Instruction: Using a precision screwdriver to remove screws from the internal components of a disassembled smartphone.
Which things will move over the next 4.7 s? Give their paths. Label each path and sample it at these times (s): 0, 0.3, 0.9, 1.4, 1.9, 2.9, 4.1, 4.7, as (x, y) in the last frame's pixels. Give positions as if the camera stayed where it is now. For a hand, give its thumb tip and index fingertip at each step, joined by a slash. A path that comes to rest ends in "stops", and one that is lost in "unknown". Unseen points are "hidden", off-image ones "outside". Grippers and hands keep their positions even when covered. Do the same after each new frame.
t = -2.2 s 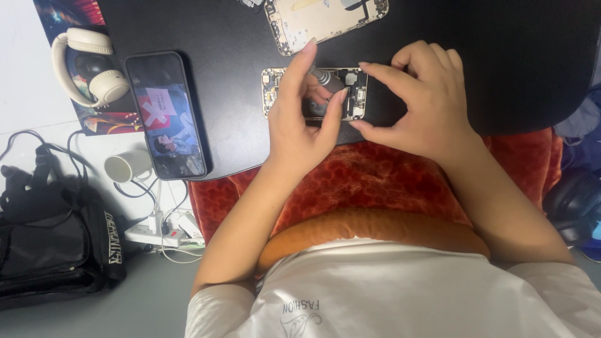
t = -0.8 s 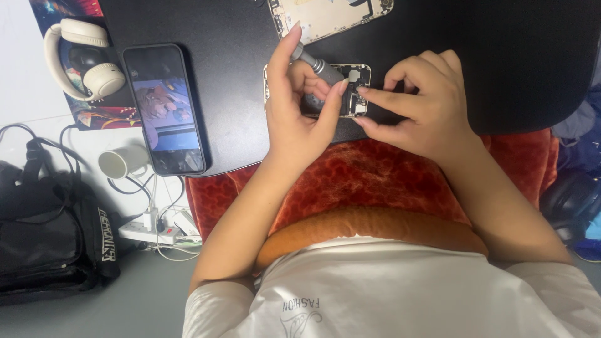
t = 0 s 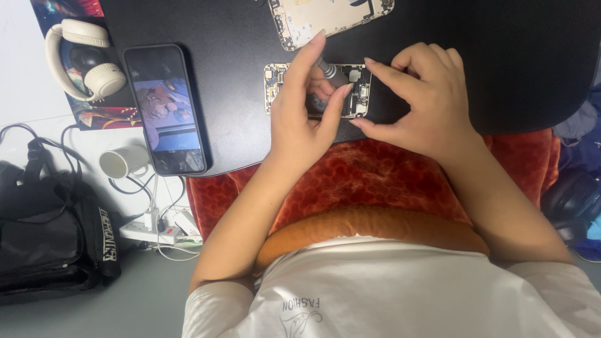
gray precision screwdriver: (332, 75) (335, 75) (354, 89) (356, 85) (361, 89) (313, 64) (307, 63) (306, 63)
left hand: (346, 88)/(322, 41) (347, 88)/(325, 42) (351, 94)/(356, 63) (368, 96)/(373, 77) (364, 97)/(388, 84) (338, 69)/(286, 24) (333, 68)/(277, 23) (330, 68)/(274, 25)
right hand: (354, 118)/(367, 65) (354, 118)/(368, 65) (355, 114)/(367, 65) (357, 108)/(369, 74) (362, 109)/(376, 88) (344, 116)/(360, 99) (362, 106)/(354, 92) (354, 98)/(365, 75)

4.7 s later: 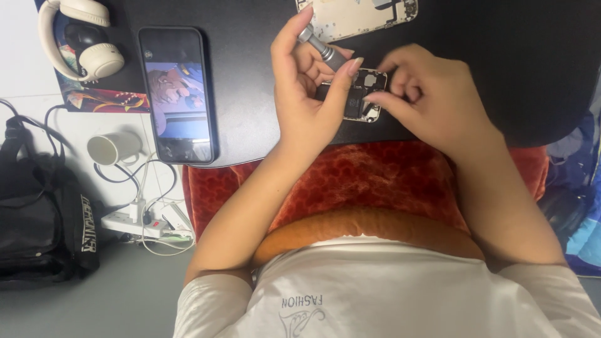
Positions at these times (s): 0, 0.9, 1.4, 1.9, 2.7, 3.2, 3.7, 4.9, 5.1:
gray precision screwdriver: (332, 57) (333, 56) (333, 56) (338, 58) (341, 58) (342, 59) (341, 57) (346, 62) (356, 67)
left hand: (355, 64)/(307, 15) (355, 64)/(308, 14) (356, 64)/(309, 13) (359, 63)/(316, 12) (362, 65)/(320, 12) (364, 67)/(322, 14) (364, 66)/(321, 12) (369, 73)/(323, 20) (377, 79)/(346, 30)
right hand: (371, 98)/(384, 76) (364, 112)/(376, 103) (369, 111)/(374, 102) (371, 108)/(380, 94) (367, 91)/(370, 88) (368, 90)/(374, 93) (366, 93)/(373, 87) (365, 121)/(385, 67) (361, 117)/(385, 67)

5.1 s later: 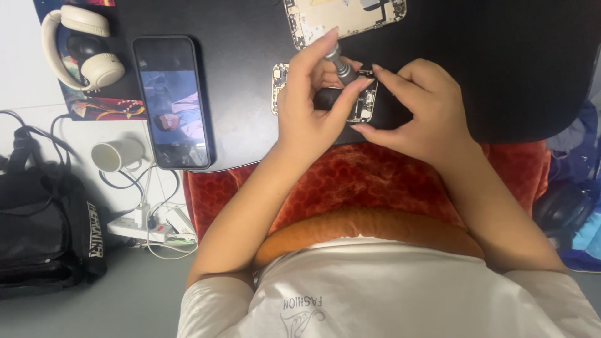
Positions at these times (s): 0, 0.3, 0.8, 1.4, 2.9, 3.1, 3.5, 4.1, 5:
gray precision screwdriver: (345, 71) (347, 72) (349, 72) (357, 79) hidden hidden (362, 92) hidden hidden
left hand: (366, 82)/(332, 36) (368, 84)/(340, 37) (369, 84)/(347, 38) (375, 93)/(359, 51) (381, 95)/(375, 93) (377, 101)/(379, 83) (365, 97)/(368, 68) (372, 101)/(383, 81) (371, 98)/(385, 85)
right hand: (355, 120)/(375, 70) (354, 120)/(375, 73) (354, 121)/(373, 73) (356, 117)/(374, 73) (364, 104)/(377, 87) (368, 108)/(376, 83) (359, 114)/(374, 75) (366, 110)/(384, 93) (365, 104)/(373, 84)

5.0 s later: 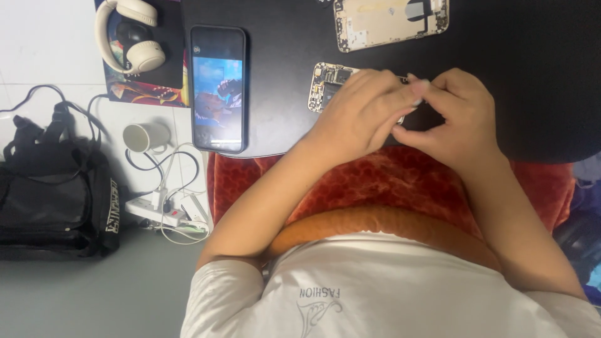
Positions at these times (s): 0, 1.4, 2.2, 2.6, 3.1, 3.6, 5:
gray precision screwdriver: hidden (409, 96) (388, 73) (390, 50) (378, 41) (363, 22) (381, 69)
gold phone back housing: (392, 17) (392, 17) (392, 17) (395, 13) (390, 39) stops
left hand: (405, 102)/(424, 88) (411, 109)/(420, 80) (399, 87)/(387, 42) (401, 61)/(390, 11) (386, 47)/outside (373, 31)/outside (394, 78)/(360, 41)
right hand: (396, 109)/(407, 90) (391, 117)/(410, 84) (385, 123)/(410, 79) (384, 123)/(410, 79) (385, 125)/(410, 80) (385, 125)/(409, 78) (409, 99)/(414, 96)

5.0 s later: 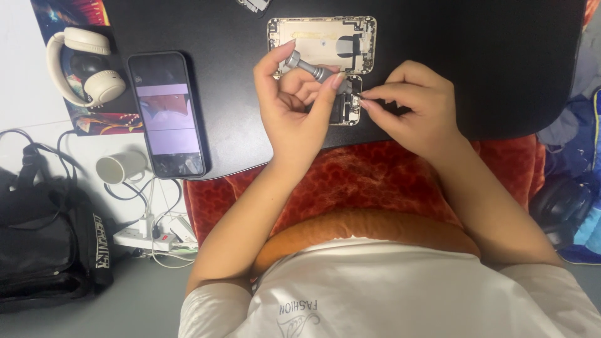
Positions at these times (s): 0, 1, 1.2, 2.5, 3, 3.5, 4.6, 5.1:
gray precision screwdriver: (321, 74) (321, 76) (321, 76) (319, 112) (334, 109) (336, 108) hidden hidden
left hand: (336, 81)/(294, 50) (337, 81)/(295, 52) (337, 81)/(295, 52) (341, 121)/(312, 92) (353, 121)/(333, 91) (353, 118)/(335, 90) (358, 127)/(358, 112) (358, 124)/(334, 143)
right hand: (361, 98)/(364, 94) (360, 98)/(365, 95) (360, 98)/(365, 95) (350, 127)/(353, 85) (358, 123)/(353, 86) (357, 124)/(353, 86) (360, 116)/(350, 89) (359, 113)/(355, 96)

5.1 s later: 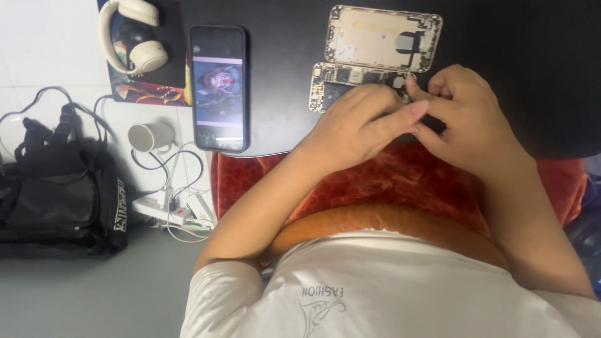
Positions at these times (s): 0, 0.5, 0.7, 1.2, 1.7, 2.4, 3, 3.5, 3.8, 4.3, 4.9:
gray precision screwdriver: hidden hidden hidden hidden (357, 1) (350, 8) (347, 9) (347, 10) (347, 9) (353, 12) (354, 12)
left hand: (422, 116)/(385, 135) (417, 124)/(396, 126) (415, 121)/(424, 114) (401, 118)/(426, 113) (371, 11)/outside (362, 6)/outside (361, 8)/outside (360, 7)/outside (360, 7)/outside (370, 13)/outside (371, 15)/outside
right hand: (409, 110)/(408, 93) (410, 108)/(414, 98) (409, 111)/(412, 97) (410, 111)/(405, 85) (404, 121)/(409, 82) (396, 62)/(407, 37) (388, 43)/(390, 42) (385, 48)/(391, 39) (388, 44)/(391, 40) (387, 46)/(395, 44) (386, 47)/(394, 44)

